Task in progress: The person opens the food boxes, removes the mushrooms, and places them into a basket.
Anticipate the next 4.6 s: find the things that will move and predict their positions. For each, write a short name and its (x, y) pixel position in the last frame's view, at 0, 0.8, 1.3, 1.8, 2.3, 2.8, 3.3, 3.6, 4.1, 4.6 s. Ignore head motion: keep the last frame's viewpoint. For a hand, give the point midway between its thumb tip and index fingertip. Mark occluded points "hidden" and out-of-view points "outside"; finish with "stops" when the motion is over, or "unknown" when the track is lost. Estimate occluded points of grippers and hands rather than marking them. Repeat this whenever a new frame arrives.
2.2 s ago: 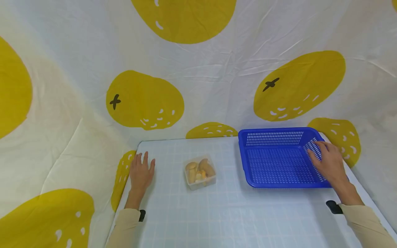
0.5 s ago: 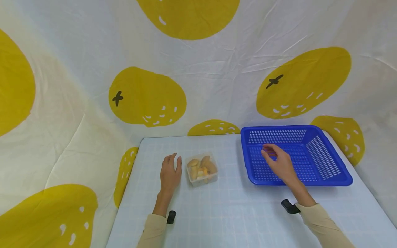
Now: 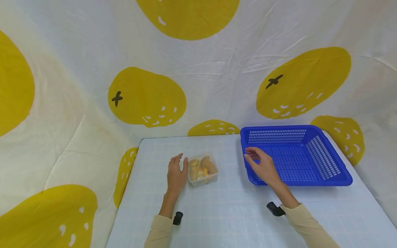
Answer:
left hand: (184, 158) (187, 162) (188, 164) (192, 169) (195, 177) stops
right hand: (246, 154) (223, 165) (219, 172) (222, 179) (215, 183) (206, 183) (206, 184) (206, 184) (206, 182) (210, 179)

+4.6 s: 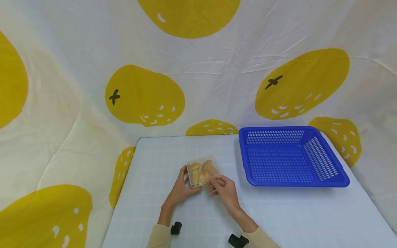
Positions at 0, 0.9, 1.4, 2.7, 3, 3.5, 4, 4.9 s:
left hand: (194, 178) (186, 171) stops
right hand: (209, 180) (215, 164) (213, 155) (210, 148) (211, 149) (207, 154) (199, 167) (197, 171)

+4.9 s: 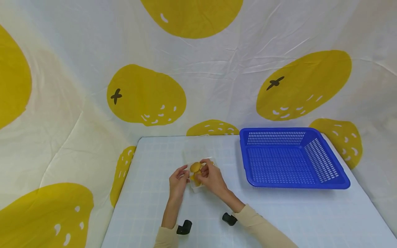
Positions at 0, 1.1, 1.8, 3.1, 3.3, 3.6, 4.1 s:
tan-capped thick mushroom: (196, 172) (220, 159) (246, 152) (256, 170) stops
right hand: (197, 171) (223, 156) (249, 149) (261, 169) (262, 169) (262, 170) (253, 159)

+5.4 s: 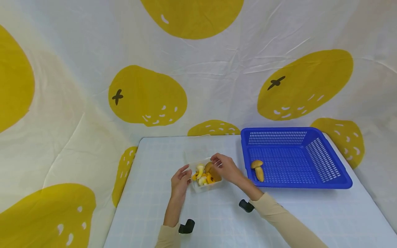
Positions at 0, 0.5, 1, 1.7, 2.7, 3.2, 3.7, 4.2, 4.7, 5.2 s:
brown-capped thick mushroom: (213, 171) (213, 171) (208, 170) (209, 170) (235, 159) (254, 157) (268, 161) (270, 164) (270, 168) (272, 169)
right hand: (211, 165) (209, 170) (208, 170) (207, 168) (236, 154) (257, 152) (271, 156) (275, 160) (275, 165) (270, 158)

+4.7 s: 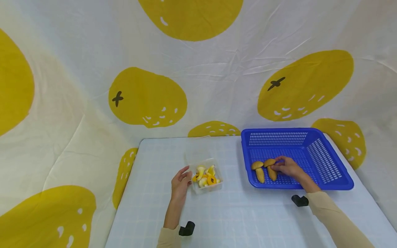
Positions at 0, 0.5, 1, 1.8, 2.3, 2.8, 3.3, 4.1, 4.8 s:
small yellow chanterelle mushroom: (200, 173) (200, 173) (200, 173) (200, 173) (200, 173) (200, 173) (200, 172) (204, 168) (221, 162)
right hand: (275, 166) (271, 159) (256, 153) (225, 158) (212, 166) (204, 173) (200, 173) (204, 168) (222, 160)

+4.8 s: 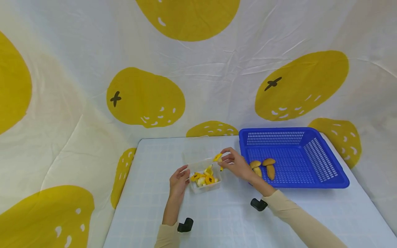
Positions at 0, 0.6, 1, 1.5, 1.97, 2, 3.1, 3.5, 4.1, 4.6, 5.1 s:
small yellow chanterelle mushroom: (219, 161) (242, 155) (259, 154) (277, 158) (283, 164) (283, 164) (284, 167) stops
right hand: (220, 159) (244, 153) (262, 152) (279, 155) (287, 163) (288, 163) (278, 161) (265, 156) (241, 157) (221, 163) (208, 174)

